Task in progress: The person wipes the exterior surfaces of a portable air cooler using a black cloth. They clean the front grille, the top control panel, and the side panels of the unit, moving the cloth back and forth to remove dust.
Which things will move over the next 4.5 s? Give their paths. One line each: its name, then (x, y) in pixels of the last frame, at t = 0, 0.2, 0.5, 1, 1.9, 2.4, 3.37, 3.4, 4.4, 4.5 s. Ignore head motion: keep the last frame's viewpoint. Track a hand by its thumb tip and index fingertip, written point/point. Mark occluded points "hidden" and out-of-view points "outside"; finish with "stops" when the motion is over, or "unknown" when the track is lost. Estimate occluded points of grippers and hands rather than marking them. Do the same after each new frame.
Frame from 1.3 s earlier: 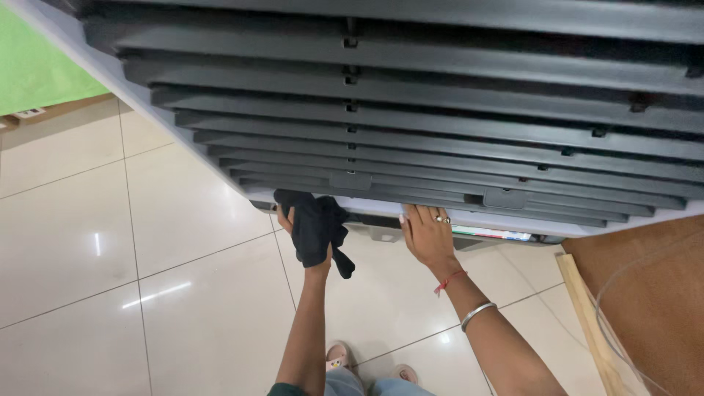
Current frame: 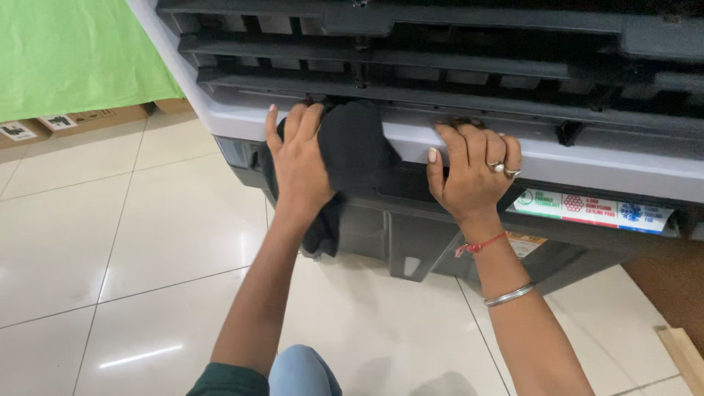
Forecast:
black cloth: (350, 154) (278, 145) (323, 144) (403, 171) (400, 197) (479, 190) (576, 219) (591, 217) (563, 252) (573, 263)
left hand: (334, 154)/(320, 114) (273, 122)/(256, 106) (333, 146)/(299, 115) (374, 150)/(363, 134) (372, 133)/(392, 110) (404, 149)/(390, 114) (413, 152)/(398, 117) (413, 152)/(398, 117) (413, 140)/(402, 111) (430, 142)/(417, 112)
right hand: (433, 147)/(443, 127) (434, 144)/(444, 123) (436, 147)/(445, 125) (449, 165)/(457, 142) (383, 149)/(414, 110) (480, 154)/(509, 125) (596, 209)/(615, 196) (615, 208)/(639, 193) (603, 224)/(628, 212) (611, 219)/(637, 208)

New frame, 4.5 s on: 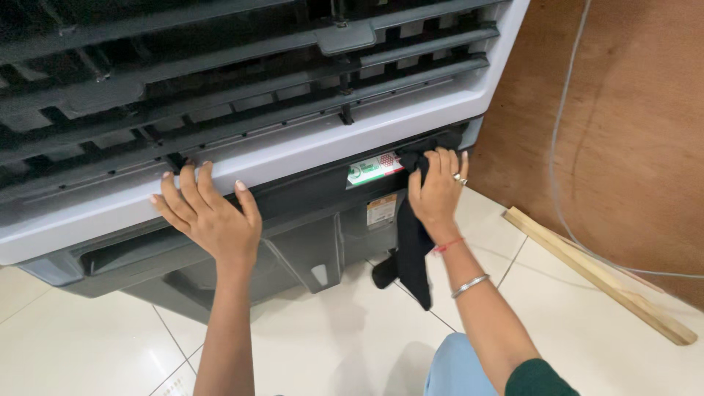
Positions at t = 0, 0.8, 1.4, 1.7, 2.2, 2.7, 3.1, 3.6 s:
black cloth: (410, 215) (434, 191) (461, 172) (430, 193) (427, 177) (396, 177) (431, 175) (397, 180)
left hand: (245, 184)/(216, 165) (361, 162)/(356, 131) (367, 162)/(351, 131) (364, 162)/(354, 133) (350, 160)/(363, 133) (345, 161)/(365, 133) (348, 160)/(363, 133) (357, 163)/(367, 131)
right hand: (413, 171)/(421, 155) (465, 147)/(489, 132) (475, 111)/(479, 92) (451, 149)/(471, 129) (445, 158)/(476, 141) (360, 194)/(382, 186) (452, 143)/(484, 128) (396, 179)/(417, 162)

